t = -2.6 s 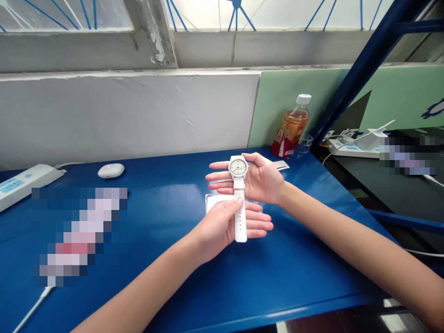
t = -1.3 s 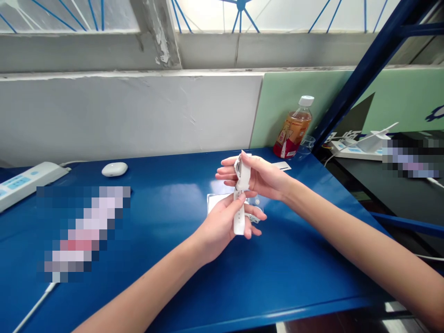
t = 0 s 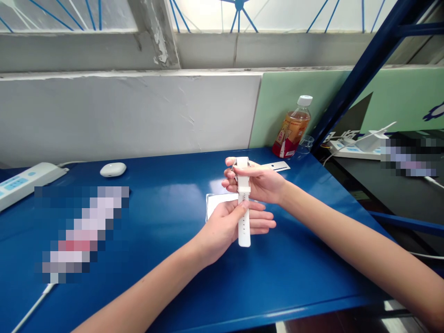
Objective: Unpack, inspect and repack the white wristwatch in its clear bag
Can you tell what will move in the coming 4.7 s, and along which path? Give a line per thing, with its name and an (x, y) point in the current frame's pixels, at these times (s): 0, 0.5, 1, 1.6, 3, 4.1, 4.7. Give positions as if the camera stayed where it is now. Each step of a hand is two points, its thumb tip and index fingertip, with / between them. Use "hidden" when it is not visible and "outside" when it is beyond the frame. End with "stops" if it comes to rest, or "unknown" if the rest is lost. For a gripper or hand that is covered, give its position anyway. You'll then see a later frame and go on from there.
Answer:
white wristwatch: (243, 188) (240, 186) (251, 177) (240, 175) (247, 184) (263, 194) (256, 199)
clear plastic bag with white leaflet: (221, 202) (221, 202) (221, 202) (221, 202) (221, 202) (238, 207) (238, 206)
left hand: (257, 199)/(264, 209) (253, 198)/(263, 208) (227, 184)/(260, 200) (244, 188)/(251, 183) (238, 199)/(242, 196) (240, 221)/(239, 197) (239, 218)/(239, 195)
right hand: (234, 171)/(231, 164) (243, 155)/(219, 163) (249, 141)/(249, 152) (239, 153)/(224, 162) (276, 173)/(259, 175) (276, 188)/(271, 191) (261, 198)/(259, 198)

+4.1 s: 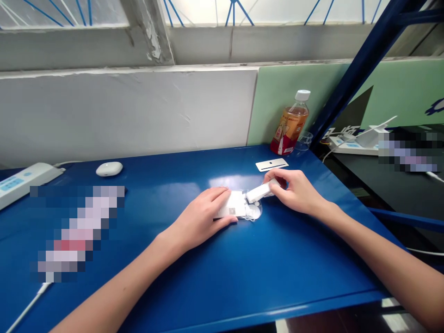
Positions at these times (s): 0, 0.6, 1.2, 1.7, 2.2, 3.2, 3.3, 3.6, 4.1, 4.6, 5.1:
white wristwatch: (259, 192) (252, 198) (253, 199) (249, 201) (250, 203) hidden hidden hidden hidden hidden hidden
right hand: (273, 186)/(268, 189) (257, 197)/(256, 196) (263, 207)/(254, 200) (257, 203)/(256, 199) (258, 206)/(254, 207) (262, 196)/(253, 197) (260, 198)/(250, 197) (253, 214)/(242, 203) (253, 220)/(240, 204) (252, 228)/(240, 202) (251, 246)/(239, 202)

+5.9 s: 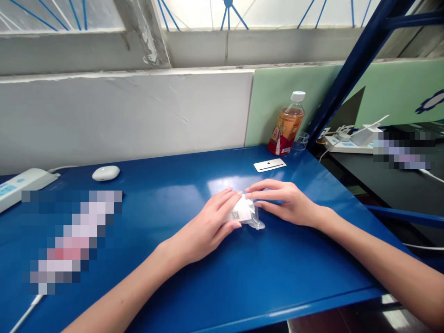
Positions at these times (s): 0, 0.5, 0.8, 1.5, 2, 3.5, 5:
white wristwatch: hidden (255, 199) (251, 210) (239, 206) (240, 206) (241, 205) (233, 201)
clear plastic bag with white leaflet: (243, 210) (251, 203) (251, 216) (240, 212) (240, 210) (240, 209) (230, 204)
left hand: (238, 223)/(245, 196) (230, 210)/(232, 183) (238, 223)/(239, 187) (237, 227)/(232, 187) (238, 238)/(231, 188) (239, 236)/(230, 187) (222, 212)/(215, 191)
right hand: (261, 204)/(246, 199) (262, 182)/(256, 181) (256, 192)/(250, 189) (256, 231)/(243, 188) (257, 231)/(242, 185) (255, 232)/(244, 185) (257, 210)/(255, 213)

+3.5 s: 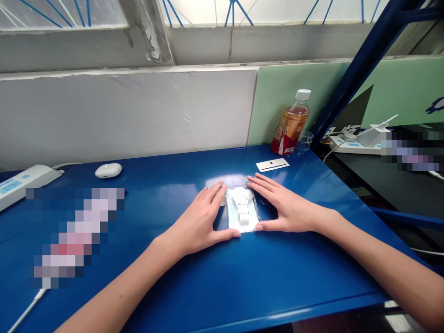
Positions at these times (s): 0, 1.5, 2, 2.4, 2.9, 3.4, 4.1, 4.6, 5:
white wristwatch: (243, 204) (235, 201) (239, 203) (240, 203) (239, 203) (239, 203) (239, 203) (240, 201) (241, 198)
clear plastic bag with white leaflet: (242, 209) (232, 203) (234, 205) (237, 205) (236, 205) (236, 205) (236, 205) (237, 204) (239, 199)
left hand: (240, 236)/(232, 186) (223, 212)/(216, 190) (227, 220)/(224, 191) (229, 225)/(222, 193) (228, 226)/(221, 193) (229, 227)/(222, 193) (230, 227)/(219, 193) (231, 224)/(230, 194) (226, 207)/(230, 193)
right hand: (257, 232)/(246, 185) (259, 210)/(256, 213) (258, 214)/(245, 188) (258, 216)/(249, 189) (258, 218)/(246, 188) (258, 221)/(249, 187) (258, 218)/(248, 187) (258, 215)/(250, 185) (262, 209)/(248, 199)

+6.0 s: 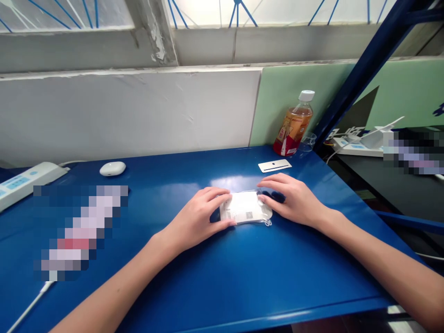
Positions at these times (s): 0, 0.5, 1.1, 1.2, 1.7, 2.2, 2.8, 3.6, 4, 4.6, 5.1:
clear plastic bag with white leaflet: (245, 208) (242, 208) (242, 208) (242, 206) (242, 207) (243, 207) (243, 206) (240, 205) stops
left hand: (234, 223)/(234, 198) (232, 232)/(228, 193) (236, 227)/(235, 192) (239, 223)/(240, 194) (239, 222)/(236, 196) (239, 223)/(236, 196) (237, 221)/(235, 197) (237, 220)/(233, 191) (238, 218)/(235, 191) (234, 216)/(230, 187) (238, 218)/(236, 192)
right hand: (262, 197)/(257, 190) (259, 225)/(247, 192) (258, 223)/(247, 193) (257, 222)/(247, 193) (260, 210)/(251, 192) (263, 203)/(249, 194) (266, 200)/(252, 192) (260, 207)/(250, 197) (257, 210)/(251, 203) (267, 199)/(260, 197) (261, 212)/(250, 198)

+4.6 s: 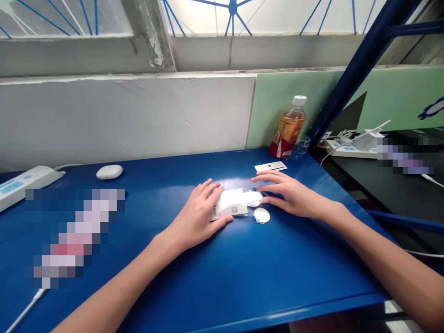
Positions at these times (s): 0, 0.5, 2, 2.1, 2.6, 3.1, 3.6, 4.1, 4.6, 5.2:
white wristwatch: (254, 198) (257, 203) (289, 188) (287, 186) (243, 170) (237, 182) (237, 171) (230, 170) (233, 174) (232, 173)
clear plastic bag with white leaflet: (232, 203) (234, 206) (235, 208) (240, 211) (217, 197) stops
left hand: (230, 218)/(227, 189) (235, 219)/(233, 194) (238, 220)/(235, 188) (249, 219)/(249, 197) (254, 186)/(263, 196) (250, 193)/(264, 206) (246, 186)/(259, 201) (242, 183)/(251, 200) (247, 188)/(255, 203) (242, 187)/(251, 202)
right hand: (263, 201)/(256, 198) (257, 213)/(246, 200) (286, 155)/(279, 179) (283, 150)/(274, 174) (235, 134)/(225, 150) (231, 161)/(210, 167) (234, 150)/(214, 153) (231, 144)/(205, 155) (232, 145)/(209, 161) (234, 147)/(207, 162)

